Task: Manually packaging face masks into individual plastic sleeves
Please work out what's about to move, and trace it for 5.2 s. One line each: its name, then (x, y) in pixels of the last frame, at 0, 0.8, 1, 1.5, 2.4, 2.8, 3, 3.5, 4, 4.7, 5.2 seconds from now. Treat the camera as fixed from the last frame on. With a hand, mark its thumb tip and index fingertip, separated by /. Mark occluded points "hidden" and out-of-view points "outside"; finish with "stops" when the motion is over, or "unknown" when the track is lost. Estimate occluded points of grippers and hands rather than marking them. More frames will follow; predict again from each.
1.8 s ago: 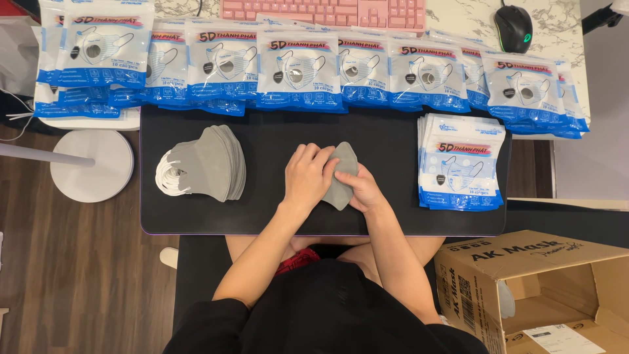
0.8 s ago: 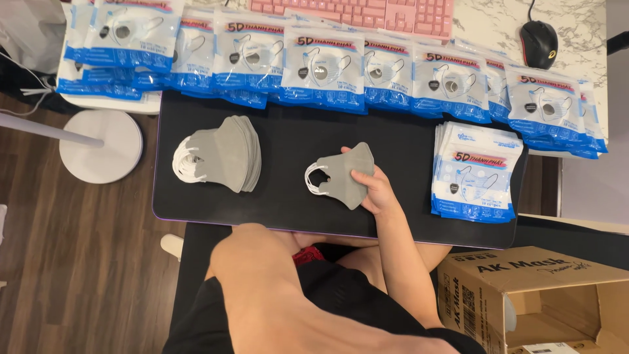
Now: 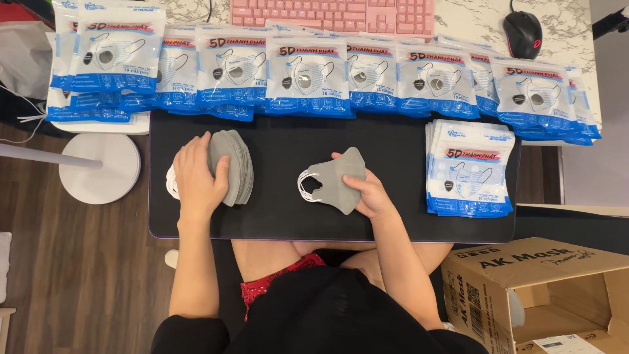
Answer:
grey face mask: (216, 165) (218, 169) (215, 174) (328, 186) hidden hidden hidden hidden hidden hidden hidden
grey face mask: hidden hidden hidden (215, 170) (215, 170) (215, 170) (215, 170) (215, 170) (215, 170) (223, 169) (254, 181)
left hand: (225, 154)/(208, 136) (207, 152)/(201, 157) (208, 165)/(195, 173) (324, 175)/(321, 162) (340, 168)/(338, 159) (314, 169)/(310, 150) (253, 159)/(252, 149) (206, 155)/(207, 144) (214, 150)/(204, 144) (203, 146)/(199, 145) (218, 169)/(218, 158)

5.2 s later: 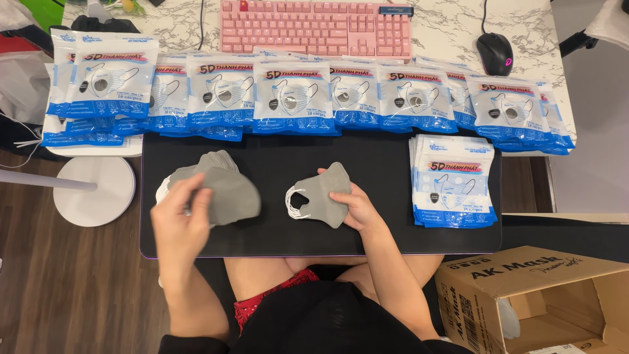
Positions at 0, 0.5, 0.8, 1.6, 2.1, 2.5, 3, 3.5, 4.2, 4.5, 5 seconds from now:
bunch of grey face masks: (322, 196) (337, 189) (329, 196) (329, 194) (323, 195) (321, 194) (321, 195) (323, 195) (333, 194) (333, 193) (324, 195)
grey face mask: (224, 197) (318, 204) hidden hidden hidden hidden hidden hidden hidden hidden hidden
grey face mask: hidden (202, 189) (202, 189) (202, 189) (202, 189) (202, 189) (206, 186) (260, 208) (333, 195) hidden hidden
left hand: (206, 187)/(205, 177) (313, 186)/(311, 175) (322, 178)/(323, 170) (321, 184)/(317, 167) (193, 173)/(197, 161) (204, 169)/(197, 157) (199, 172)/(195, 168) (257, 184)/(257, 177) (327, 174)/(325, 169) (330, 172)/(327, 167) (286, 172)/(280, 163)
right hand: (330, 197)/(321, 173) (333, 195)/(326, 179) (347, 174)/(327, 171) (328, 192)/(323, 176) (329, 195)/(321, 172) (328, 194)/(320, 171) (328, 195)/(320, 172) (329, 194)/(321, 172) (355, 176)/(332, 170) (331, 193)/(326, 178) (327, 194)/(322, 172)

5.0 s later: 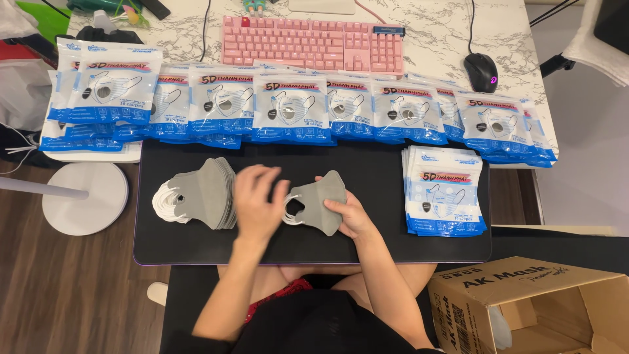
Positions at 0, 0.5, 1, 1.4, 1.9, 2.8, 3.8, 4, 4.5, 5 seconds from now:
grey face mask: (195, 196) (195, 196) (195, 196) (214, 192) (280, 211) (332, 203) hidden hidden hidden hidden
left hand: (284, 181)/(278, 171) (196, 179)/(194, 169) (206, 176)/(198, 167) (197, 182)/(194, 186) (261, 198)/(258, 190) (324, 186)/(322, 180) (223, 180)/(218, 171) (198, 178)/(197, 164) (205, 177)/(204, 164) (205, 177)/(202, 163)

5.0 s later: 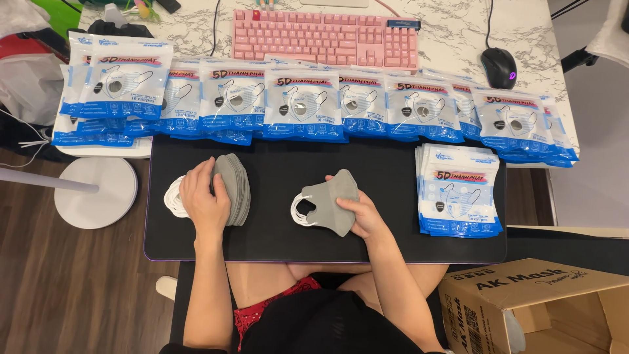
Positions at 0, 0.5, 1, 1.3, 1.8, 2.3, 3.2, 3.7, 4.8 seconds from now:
bunch of grey face masks: (329, 203) (329, 202) (342, 197) (339, 203) (340, 201) (339, 202) (331, 201) (331, 201) (341, 200)
grey face mask: (220, 189) (224, 189) (327, 213) (343, 203) hidden hidden hidden hidden hidden
grey face mask: hidden hidden (220, 188) (220, 188) (220, 188) (220, 188) (220, 188) (220, 188) (332, 204)
left hand: (216, 174)/(213, 160) (214, 181)/(209, 183) (313, 193)/(311, 170) (336, 183)/(337, 174) (336, 181)/(336, 174) (337, 183)/(335, 174) (215, 178)/(215, 165) (219, 178)/(215, 162) (333, 190)/(331, 180)

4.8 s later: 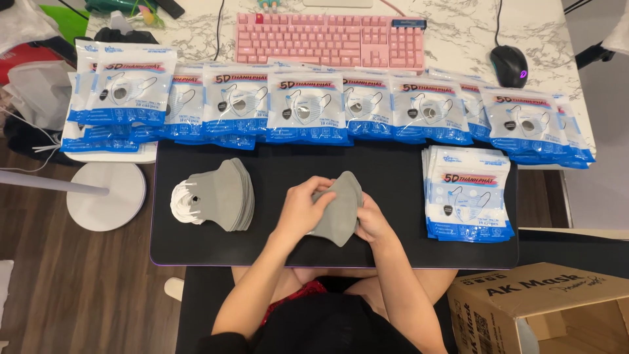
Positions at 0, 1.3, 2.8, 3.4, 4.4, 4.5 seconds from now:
bunch of grey face masks: (344, 204) (333, 205) (332, 207) (343, 205) (327, 204) (332, 204)
grey face mask: (212, 197) (212, 197) (220, 197) (335, 211) hidden hidden
left hand: (336, 193)/(334, 184) (255, 178)/(256, 169) (215, 188)/(213, 193) (330, 194)/(330, 181) (396, 187)/(393, 177) (424, 195)/(413, 184)

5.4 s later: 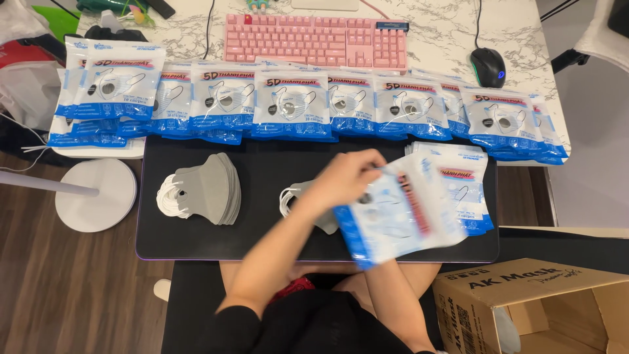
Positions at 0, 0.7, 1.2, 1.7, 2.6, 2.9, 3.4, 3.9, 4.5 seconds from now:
bunch of grey face masks: (313, 204) (346, 201) (343, 208) (346, 211) (340, 215) (345, 218) (346, 228) (344, 230) hidden
blue and white plastic mask sleeve: (398, 210) (302, 198) (300, 195) (304, 192) (300, 191) (299, 188) (303, 195) (319, 200) (317, 203)
left hand: (381, 178)/(387, 172) (348, 244)/(332, 203) (327, 221)/(331, 204) (322, 213)/(332, 207) (333, 230)/(332, 219) (321, 217)/(339, 192) (329, 225)/(342, 212) (337, 237)/(351, 225) (336, 231)/(343, 219)
right hand: (324, 200)/(326, 186) (332, 202)/(333, 201) (333, 206)/(333, 202) (332, 206)/(334, 199) (341, 218)/(341, 212) (324, 219)/(340, 204) (328, 219)/(348, 210) (326, 228)/(333, 215) (329, 228)/(331, 221)

